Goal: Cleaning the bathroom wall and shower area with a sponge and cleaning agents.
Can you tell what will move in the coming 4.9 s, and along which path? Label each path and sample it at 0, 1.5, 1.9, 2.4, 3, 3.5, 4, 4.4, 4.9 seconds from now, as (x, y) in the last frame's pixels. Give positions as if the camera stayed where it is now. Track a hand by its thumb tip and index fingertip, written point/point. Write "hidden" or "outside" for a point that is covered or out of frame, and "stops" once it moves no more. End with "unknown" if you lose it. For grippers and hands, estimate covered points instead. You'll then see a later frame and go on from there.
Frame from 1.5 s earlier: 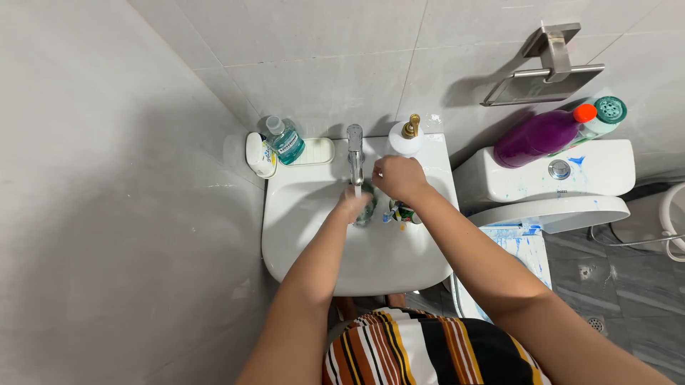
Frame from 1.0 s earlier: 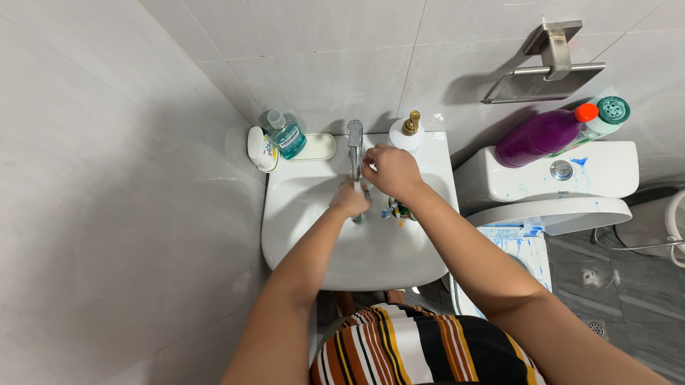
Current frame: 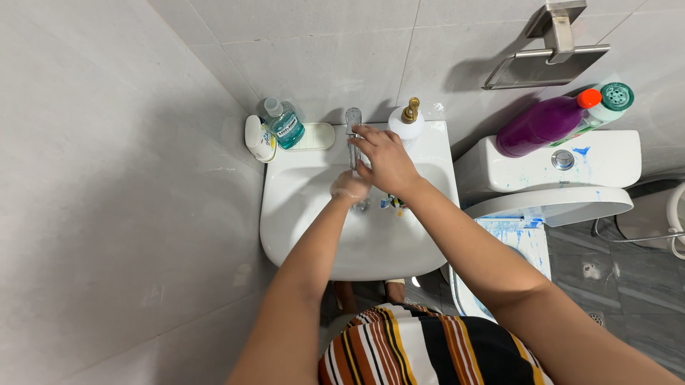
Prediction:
green scouring pad: hidden (374, 247) (421, 222) (434, 156) (452, 162) stops
white cup: (398, 202) (398, 202) (398, 202) (398, 202) (387, 215) (387, 223) (367, 222) (357, 236) (366, 196)
bunch of toothbrushes and toothpaste: (393, 203) (393, 203) (393, 203) (393, 203) (392, 207) (403, 193) (430, 175) (400, 179) (412, 170)
chrome faucet lever: (353, 120) (358, 149) (358, 149) (358, 149) (358, 149) (358, 149) (358, 149) (358, 149) (382, 128)
left hand: (372, 181)/(367, 180) (375, 181)/(364, 161) (399, 161)/(387, 150) (351, 185)/(347, 183) (377, 220)/(381, 197) (390, 249)/(365, 201) (376, 233)/(353, 199) (353, 205)/(355, 217) (340, 178)/(356, 188)
right hand: (361, 165)/(350, 141) (402, 203)/(402, 179) (415, 165)/(411, 160) (409, 162)/(425, 139) (377, 228)/(384, 183) (386, 200)/(385, 191) (410, 173)/(408, 166) (380, 169)/(375, 159) (392, 166)/(386, 156)

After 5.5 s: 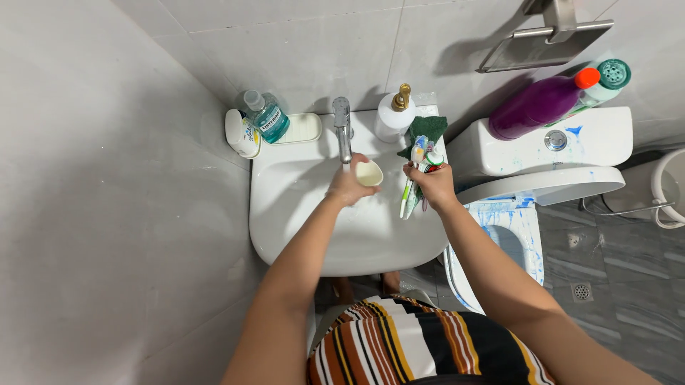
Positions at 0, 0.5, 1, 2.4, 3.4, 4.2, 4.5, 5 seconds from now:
green scouring pad: (426, 132) (426, 132) (426, 132) (426, 132) (426, 132) (426, 132) (426, 132) (388, 147)
white cup: (367, 175) (355, 198) (324, 221) (351, 183) (331, 202) (344, 191) (367, 182) (414, 181)
bunch of toothbrushes and toothpaste: (418, 176) (394, 190) (343, 193) (322, 162) (382, 193) (397, 207) (398, 213) (451, 220)
left hand: (379, 190)/(364, 163) (369, 184)/(356, 168) (340, 185)/(338, 192) (365, 195)/(362, 175) (331, 183)/(354, 192) (340, 178)/(365, 184) (362, 168)/(382, 184) (373, 163)/(388, 150)
right hand: (407, 170)/(409, 165) (387, 178)/(389, 178) (344, 189)/(341, 181) (339, 164)/(332, 141) (383, 179)/(389, 175) (393, 176)/(389, 168) (394, 181)/(389, 180) (436, 183)/(436, 183)

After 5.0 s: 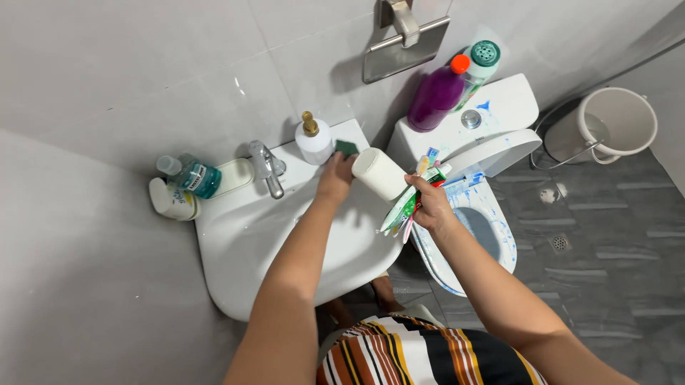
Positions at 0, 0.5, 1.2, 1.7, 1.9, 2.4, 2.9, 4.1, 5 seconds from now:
green scouring pad: (346, 149) (365, 174) (351, 182) (352, 179) (350, 187) (355, 191) (336, 188) hidden (341, 188)
white cup: (380, 174) (375, 185) (378, 193) (375, 193) (376, 197) (376, 198) (367, 197) (362, 218) (358, 208)
bunch of toothbrushes and toothpaste: (415, 196) (403, 198) (415, 200) (409, 202) (410, 204) (407, 203) (402, 204) (390, 198) (390, 218)
left hand: (348, 174)/(358, 159) (361, 183)/(346, 166) (332, 170)/(339, 167) (352, 177)/(356, 174) (364, 184)/(362, 177) (362, 190)/(358, 177) (342, 182)/(339, 174) (368, 197)/(367, 198) (329, 205)/(342, 194)
right hand: (409, 176)/(409, 176) (390, 194)/(388, 183) (401, 193)/(399, 186) (395, 194)/(394, 185) (394, 197)/(391, 185) (393, 195)/(391, 185) (390, 194)/(390, 191) (380, 207)/(377, 197) (370, 234)/(362, 191)

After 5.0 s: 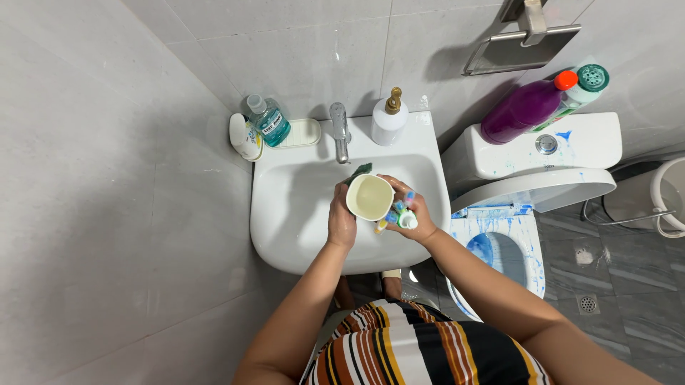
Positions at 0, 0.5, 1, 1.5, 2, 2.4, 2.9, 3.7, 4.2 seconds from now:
green scouring pad: (360, 172) (356, 181) (343, 172) (329, 165) (348, 239) stops
white cup: (369, 198) (381, 200) (382, 180) (361, 185) (372, 187) (373, 187) (355, 211) (341, 207) (348, 178)
bunch of toothbrushes and toothpaste: (399, 215) (397, 223) (397, 209) (378, 205) (392, 208) (411, 203) (394, 192) (379, 166) (348, 141)
chrome faucet lever: (338, 115) (338, 115) (338, 115) (338, 115) (338, 115) (338, 115) (338, 115) (338, 115) (317, 119)
left hand: (342, 188)/(357, 180) (351, 192)/(358, 178) (346, 174)/(342, 170) (327, 156)/(322, 154) (353, 207)/(346, 215) (388, 196)/(370, 168) (374, 205)/(358, 181) (350, 185)/(333, 183) (355, 195)/(349, 173)
right hand: (376, 226)/(378, 182) (375, 216)/(384, 178) (380, 206)/(384, 197) (373, 175)/(360, 183) (377, 203)/(379, 196) (396, 193)/(398, 187) (381, 186)/(382, 183) (376, 178)/(374, 165) (349, 156)/(346, 144)

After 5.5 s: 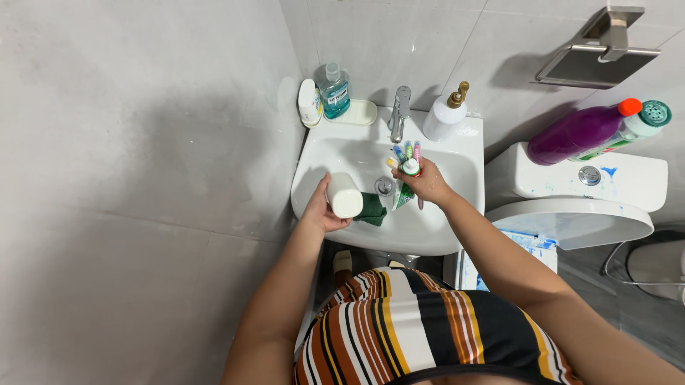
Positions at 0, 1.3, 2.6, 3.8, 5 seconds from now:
white cup: (344, 196) (370, 203) (378, 217) (388, 221) (392, 220)
bunch of toothbrushes and toothpaste: (407, 173) (399, 206) (400, 202) (408, 206) (417, 208)
teal mouthwash bottle: (334, 93) (334, 93) (346, 123) (389, 177) (389, 177)
white oval tray: (353, 112) (353, 112) (357, 136) (339, 196) (357, 126)
left hand: (326, 174)/(346, 189) (359, 159)/(352, 158) (356, 132)/(348, 113) (330, 203)/(335, 201) (363, 159)/(350, 145)
right hand: (394, 173)/(399, 173) (388, 194)/(392, 191) (383, 203)/(386, 196) (397, 209)/(390, 197) (402, 206)/(399, 195)

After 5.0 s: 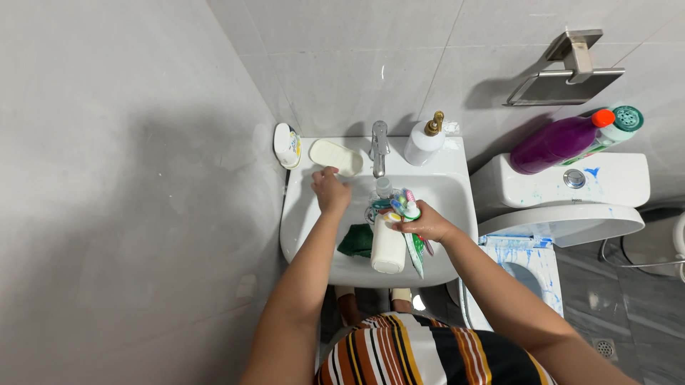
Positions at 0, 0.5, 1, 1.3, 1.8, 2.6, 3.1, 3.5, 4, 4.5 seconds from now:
white cup: (389, 244) (386, 248) (372, 239) (367, 234) (368, 233) (333, 239) (372, 219) (377, 219) (355, 205) (320, 139)
bunch of toothbrushes and toothpaste: (411, 228) (409, 231) (394, 221) (394, 218) (398, 222) (393, 204) (408, 174) (414, 168) (355, 192) (305, 129)
teal mouthwash bottle: (381, 201) (381, 201) (356, 192) (319, 150) (309, 141) (294, 142) stops
white oval tray: (336, 157) (331, 158) (321, 157) (321, 157) (321, 157) (321, 157) (321, 157) (321, 157) (321, 157) hidden
left hand: (349, 184)/(334, 172) (344, 184)/(345, 161) (363, 190)/(364, 182) (326, 142)/(312, 130) (316, 132)/(303, 118) (337, 260)/(322, 226) (374, 244)/(359, 196) (383, 240)/(365, 189) (374, 220)/(340, 185) (345, 144)/(303, 135)
right hand: (396, 229)/(390, 216) (393, 231)/(384, 214) (380, 213)/(371, 199) (378, 208)/(380, 203) (384, 208)/(383, 206) (378, 192)/(378, 187) (401, 158)/(405, 153) (406, 154)/(414, 146) (361, 217)/(360, 185) (363, 209)/(368, 185)

